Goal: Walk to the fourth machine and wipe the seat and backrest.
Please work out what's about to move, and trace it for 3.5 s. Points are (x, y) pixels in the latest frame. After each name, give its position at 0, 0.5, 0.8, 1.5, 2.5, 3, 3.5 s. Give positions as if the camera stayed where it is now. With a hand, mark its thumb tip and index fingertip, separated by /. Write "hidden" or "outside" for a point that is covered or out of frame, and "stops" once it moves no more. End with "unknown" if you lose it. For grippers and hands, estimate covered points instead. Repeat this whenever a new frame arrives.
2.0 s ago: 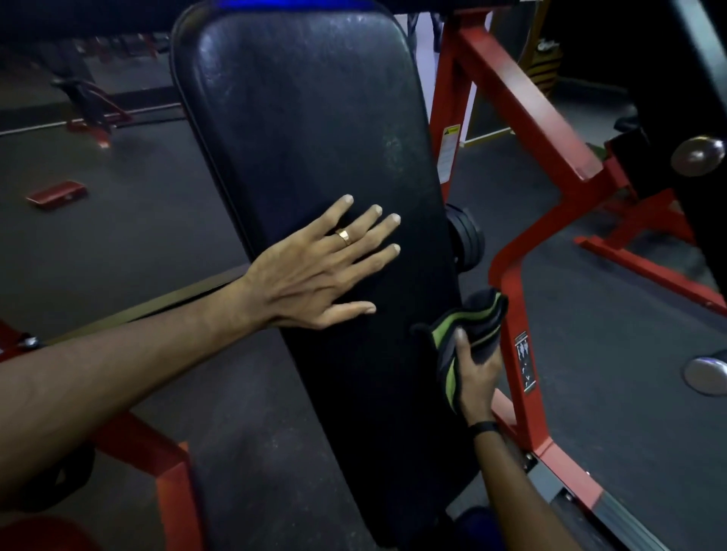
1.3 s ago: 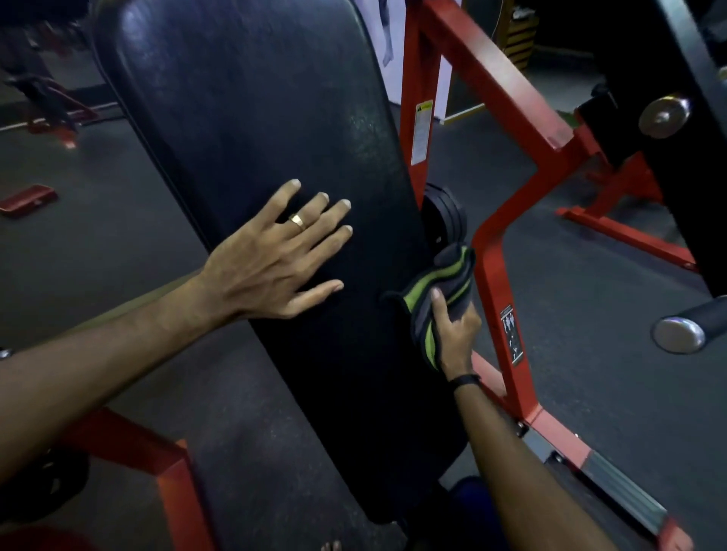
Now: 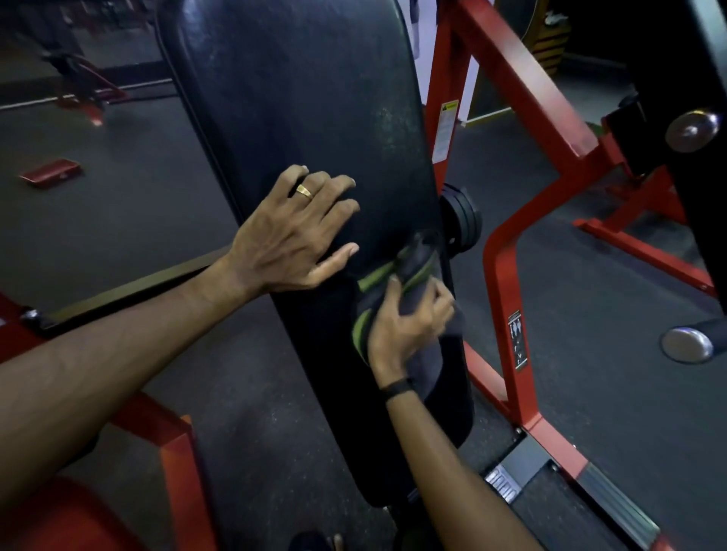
gray and green cleaning cloth: (400, 298) (402, 377) (397, 383) (334, 325) (376, 445) (398, 427) (417, 411)
left hand: (356, 235)/(343, 195) (355, 234)/(340, 199) (356, 233)/(338, 198) (351, 225)/(352, 193) (370, 336)/(397, 288) unknown
right hand: (396, 277)/(418, 278) (384, 380)/(410, 359) (383, 376)/(409, 365) (274, 319)/(317, 291) (343, 451)/(395, 418) unknown

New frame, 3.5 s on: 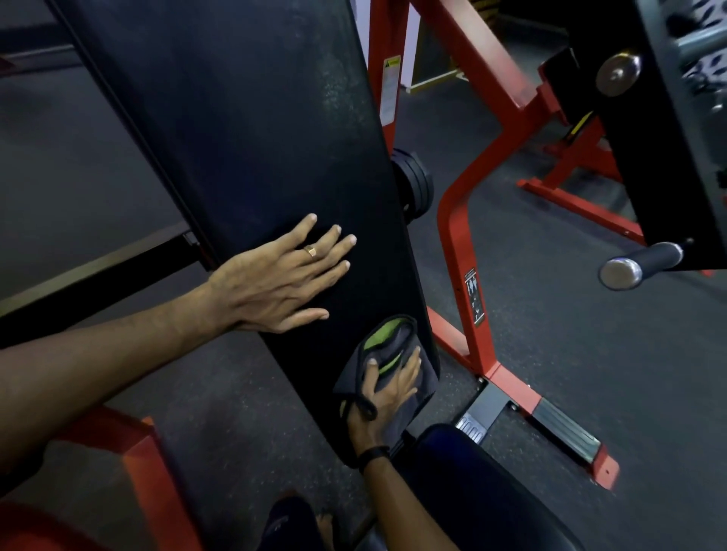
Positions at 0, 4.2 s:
gray and green cleaning cloth: (386, 369) (440, 376)
right hand: (374, 363)/(414, 354) (440, 372)/(432, 388)

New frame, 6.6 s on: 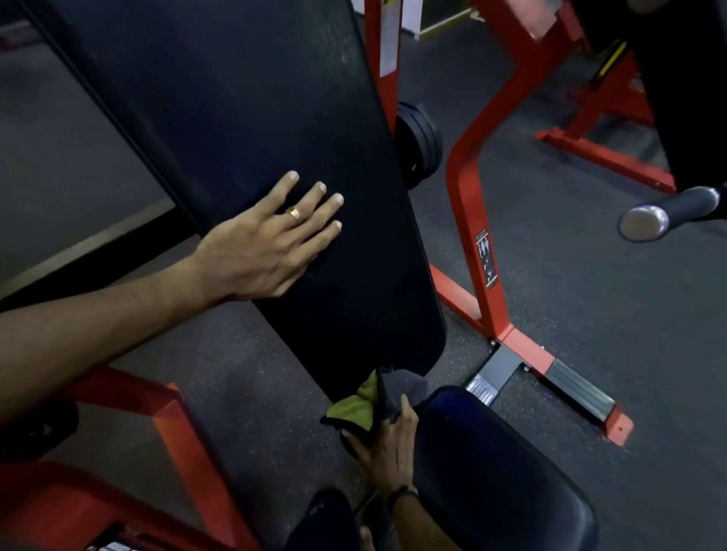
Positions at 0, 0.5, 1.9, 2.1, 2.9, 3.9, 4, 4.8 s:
gray and green cleaning cloth: (375, 403) (371, 392) hidden (409, 308) (464, 384) (626, 506) (611, 501) (509, 509)
right hand: (347, 423)/(381, 393) (359, 397)/(389, 362) unknown

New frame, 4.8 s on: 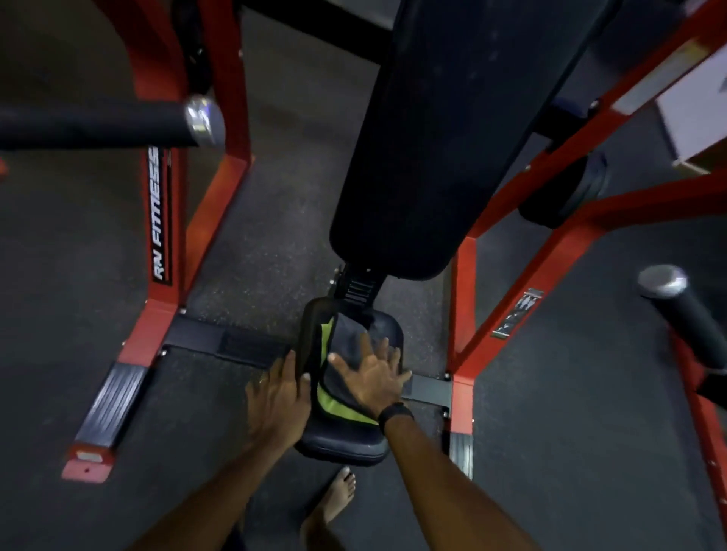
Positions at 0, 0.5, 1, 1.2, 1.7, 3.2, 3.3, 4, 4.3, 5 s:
gray and green cleaning cloth: (350, 366) (376, 333) (377, 372) (379, 378) (387, 361) (357, 330) (352, 355) (343, 340) (338, 338) (327, 315)
left hand: (307, 374)/(291, 355) (312, 361)/(284, 359) (310, 364)/(288, 364) (313, 365)/(291, 366) (314, 364)/(294, 365) (311, 365)/(294, 369) (311, 368)/(295, 369) (308, 366)/(289, 365) (305, 365)/(282, 361) (303, 357)/(275, 350)
right hand: (332, 356)/(367, 330) (345, 326)/(372, 307) (356, 394)/(375, 371) (357, 391)/(385, 366) (373, 375)/(394, 355) (331, 338)/(341, 320) (325, 378)/(334, 347) (309, 346)/(322, 320) (300, 338)/(312, 318) (284, 321)/(300, 307)

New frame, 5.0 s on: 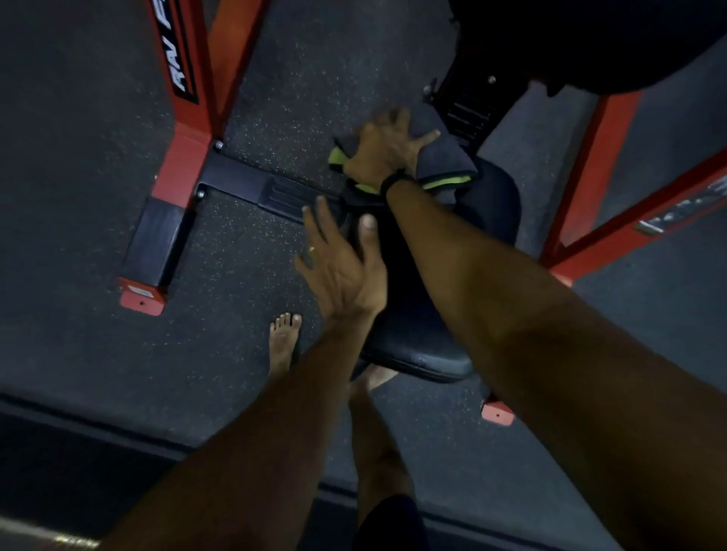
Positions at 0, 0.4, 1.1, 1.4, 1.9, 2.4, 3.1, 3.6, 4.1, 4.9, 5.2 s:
gray and green cleaning cloth: (409, 157) (397, 287) (454, 328) (485, 249) (465, 341) (495, 260) (489, 285) (497, 204) (488, 226) (491, 187) (431, 155)
left hand: (366, 216)/(321, 199) (267, 214)/(247, 197) (369, 242)/(334, 234) (368, 240)/(352, 253) (368, 238)/(351, 253) (367, 240)/(352, 254) (366, 242)/(351, 254) (367, 238)/(351, 253) (367, 236)/(352, 249) stops
right hand: (341, 157)/(367, 139) (323, 310)/(324, 293) (454, 298)/(499, 289) (501, 214)/(529, 224) (474, 307)/(505, 306) (475, 245)/(532, 241) (460, 278)/(516, 256) (498, 176)/(536, 179) (489, 200)/(525, 199) (478, 143)/(499, 167) (379, 126)/(408, 132)

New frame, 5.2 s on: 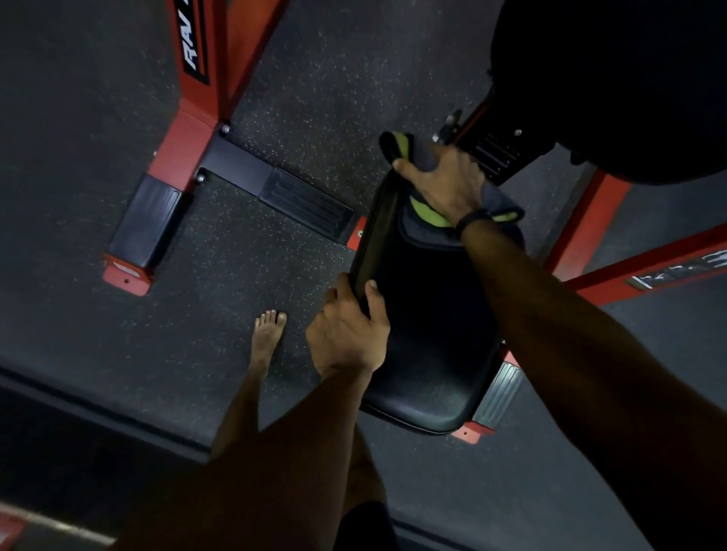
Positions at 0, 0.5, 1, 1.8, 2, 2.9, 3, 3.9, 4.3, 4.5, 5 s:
gray and green cleaning cloth: (443, 195) (429, 182) (418, 186) (393, 361) (430, 344) (494, 257) (494, 255) (463, 314) (461, 226) (450, 309) (461, 243)
left hand: (368, 281)/(349, 279) (370, 277)/(338, 258) (361, 273)/(328, 254) (274, 243)/(300, 238) (325, 259)/(328, 252) (371, 268)/(356, 287) (368, 268)/(352, 286) (368, 270)/(356, 289) (369, 269)/(356, 285) stops
right hand: (396, 160)/(423, 167) (359, 169)/(385, 156) (355, 172)/(386, 165) (331, 368)/(352, 324) (391, 316)/(423, 294) (496, 238)/(528, 226) (491, 238)/(521, 230) (429, 307)/(449, 282) (424, 199)/(449, 187) (416, 298)/(439, 272) (425, 219)/(452, 209)

